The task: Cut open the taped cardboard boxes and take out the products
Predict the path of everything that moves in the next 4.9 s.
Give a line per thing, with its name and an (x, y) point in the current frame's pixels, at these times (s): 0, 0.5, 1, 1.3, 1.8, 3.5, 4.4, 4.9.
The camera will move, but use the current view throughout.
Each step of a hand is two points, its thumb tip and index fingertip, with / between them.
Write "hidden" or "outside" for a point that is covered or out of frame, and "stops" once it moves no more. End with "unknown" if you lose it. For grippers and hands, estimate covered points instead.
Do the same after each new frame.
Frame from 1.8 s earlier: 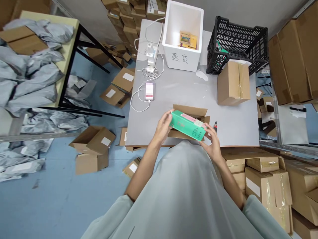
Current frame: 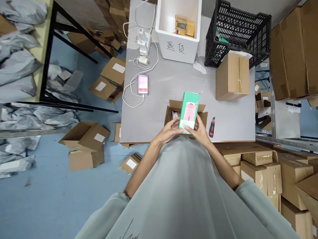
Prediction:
left hand: (185, 130)/(185, 119) (183, 127)/(180, 114) (185, 129)/(185, 120) (187, 126)/(182, 116) (184, 128)/(183, 120) (188, 131)/(181, 119) (189, 132)/(180, 118) (185, 130)/(182, 123)
right hand: (185, 127)/(193, 108) (189, 120)/(197, 104) (190, 125)/(195, 109) (188, 121)/(197, 106) (191, 122)/(196, 108) (185, 123)/(199, 107) (185, 124)/(198, 109) (188, 126)/(193, 111)

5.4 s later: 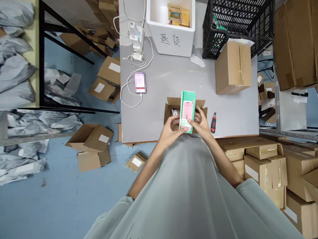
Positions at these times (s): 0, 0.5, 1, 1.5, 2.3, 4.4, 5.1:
green product box: (187, 112) (183, 110) (188, 110) (188, 109) (187, 111) (219, 92) (232, 33)
left hand: (188, 128)/(180, 118) (187, 125)/(179, 117) (184, 124)/(180, 116) (188, 127)/(181, 113) (188, 127)/(179, 115) (224, 98)/(214, 96) (237, 42)/(227, 40)
right hand: (187, 120)/(195, 104) (184, 119)/(194, 104) (187, 121)/(192, 104) (186, 116)/(196, 102) (189, 113)/(200, 94) (237, 80)/(231, 84) (244, 40)/(239, 41)

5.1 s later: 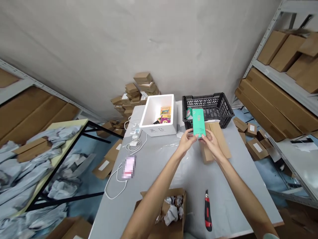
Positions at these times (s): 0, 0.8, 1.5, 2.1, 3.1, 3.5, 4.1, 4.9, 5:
green product box: (199, 123) (209, 112) stops
open cardboard box with crumpled paper: (166, 212) (166, 212) (167, 218) outside (112, 238) (112, 238) hidden hidden hidden
left hand: (199, 135)/(194, 131) (145, 183)/(145, 178) outside/(143, 237) outside outside outside outside outside outside
right hand: (202, 135)/(203, 130) (199, 177)/(199, 175) (180, 228)/(184, 217) outside outside outside outside unknown

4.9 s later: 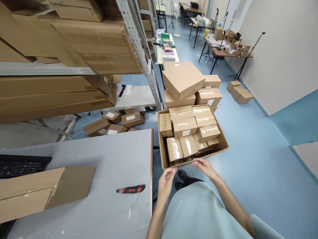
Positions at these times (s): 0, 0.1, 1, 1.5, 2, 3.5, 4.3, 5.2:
large flat cardboard box: (183, 80) (183, 80) (183, 80) (182, 80) (185, 104) outside stops
long taped cardboard box: (179, 100) (179, 100) (179, 100) (179, 100) (179, 100) (179, 100) (179, 100) (175, 90)
left hand: (175, 170)/(174, 172) (177, 170)/(176, 172) (180, 111)/(177, 112) unknown
right hand: (194, 162)/(192, 161) (197, 164)/(195, 163) (207, 102)/(206, 103) (200, 74)/(202, 75) (208, 103)/(207, 100) (137, 193)/(137, 188) (203, 115)/(200, 115) (195, 89)/(194, 85)

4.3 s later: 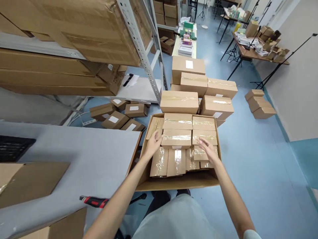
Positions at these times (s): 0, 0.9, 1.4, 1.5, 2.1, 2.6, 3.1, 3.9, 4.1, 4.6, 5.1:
long taped cardboard box: (179, 102) (176, 95) (110, 155) (83, 170) (21, 222) (32, 211) (68, 190) stops
left hand: (164, 134)/(160, 130) (154, 102)/(153, 98) (14, 212)/(28, 194) outside unknown
right hand: (199, 141)/(198, 137) (197, 104)/(200, 97) (121, 183)/(137, 152) (80, 217)/(107, 172) outside outside/(83, 217) (194, 173)/(193, 164) (219, 186)/(214, 178) (228, 175)/(222, 169) (241, 124)/(237, 124) (230, 105)/(227, 107)

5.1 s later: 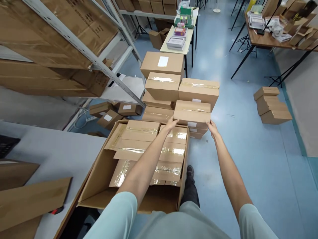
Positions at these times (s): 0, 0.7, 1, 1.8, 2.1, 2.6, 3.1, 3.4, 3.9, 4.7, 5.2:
wide taped cardboard box with white label: (192, 114) (191, 113) (165, 137) outside outside outside outside stops
small taped cardboard box: (167, 171) (167, 171) (167, 171) (167, 171) (167, 171) (167, 171) (167, 171) (167, 171) (167, 171) (166, 180) (28, 231)
left hand: (181, 118)/(177, 115) (167, 129)/(162, 117) (129, 169)/(120, 153) unknown
right hand: (205, 118)/(205, 118) (213, 134)/(214, 122) (192, 163)/(196, 143) outside unknown

